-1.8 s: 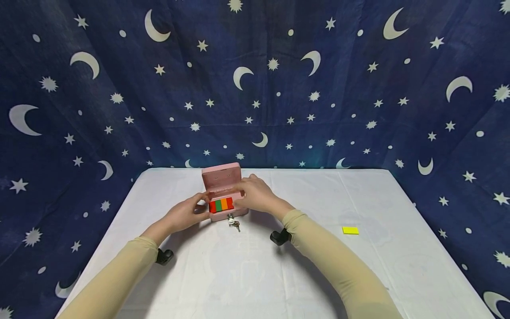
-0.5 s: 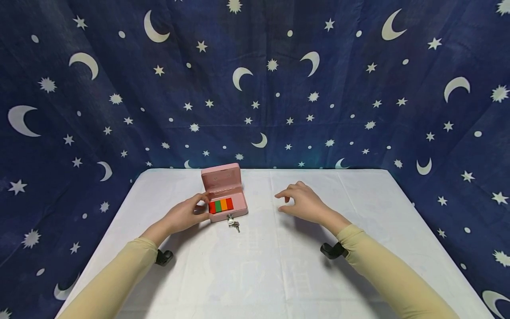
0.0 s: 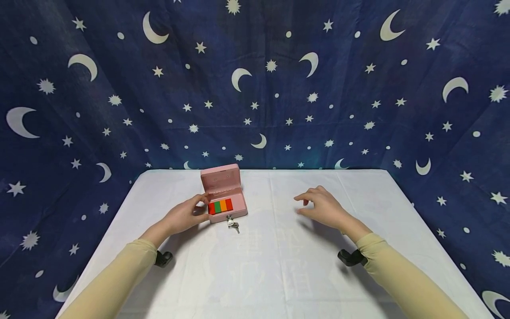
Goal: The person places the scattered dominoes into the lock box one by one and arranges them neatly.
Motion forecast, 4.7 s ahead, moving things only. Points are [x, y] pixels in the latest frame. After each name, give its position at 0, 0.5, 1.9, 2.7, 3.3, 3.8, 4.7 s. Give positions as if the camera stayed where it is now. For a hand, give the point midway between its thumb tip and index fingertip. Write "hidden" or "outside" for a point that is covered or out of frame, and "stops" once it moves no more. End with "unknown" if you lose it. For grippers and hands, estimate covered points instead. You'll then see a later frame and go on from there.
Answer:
right hand: [298, 206] [313, 208] [346, 220] [353, 229] [357, 235] [356, 235] [346, 231]

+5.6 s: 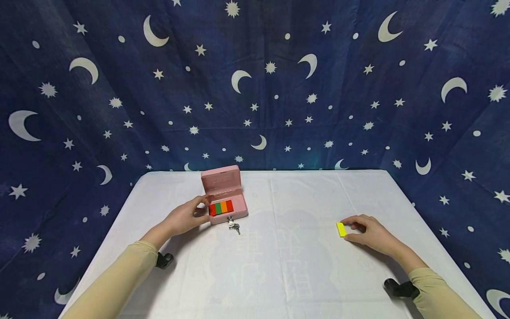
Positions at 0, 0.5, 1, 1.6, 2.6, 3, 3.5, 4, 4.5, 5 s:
yellow domino: [341, 229] [341, 230] [341, 230] [341, 230] [335, 221] [328, 216] [319, 211] [311, 207] [302, 203] [293, 200]
right hand: [346, 231] [346, 232] [346, 232] [346, 232] [340, 224] [333, 218] [324, 213] [317, 208] [307, 205] [297, 201]

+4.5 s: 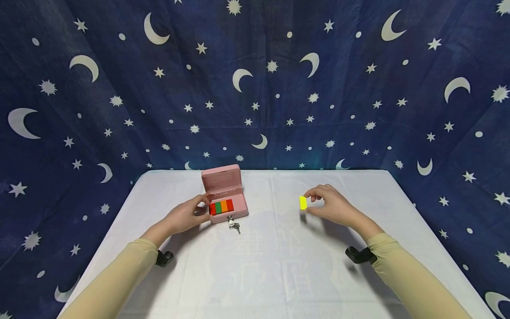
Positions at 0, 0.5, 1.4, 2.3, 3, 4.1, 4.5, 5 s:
yellow domino: [303, 203] [294, 199] [281, 196] [267, 195] [255, 196] [240, 196] [238, 197] [235, 198]
right hand: [308, 205] [298, 201] [285, 198] [270, 197] [258, 198] [243, 197] [240, 198] [237, 200]

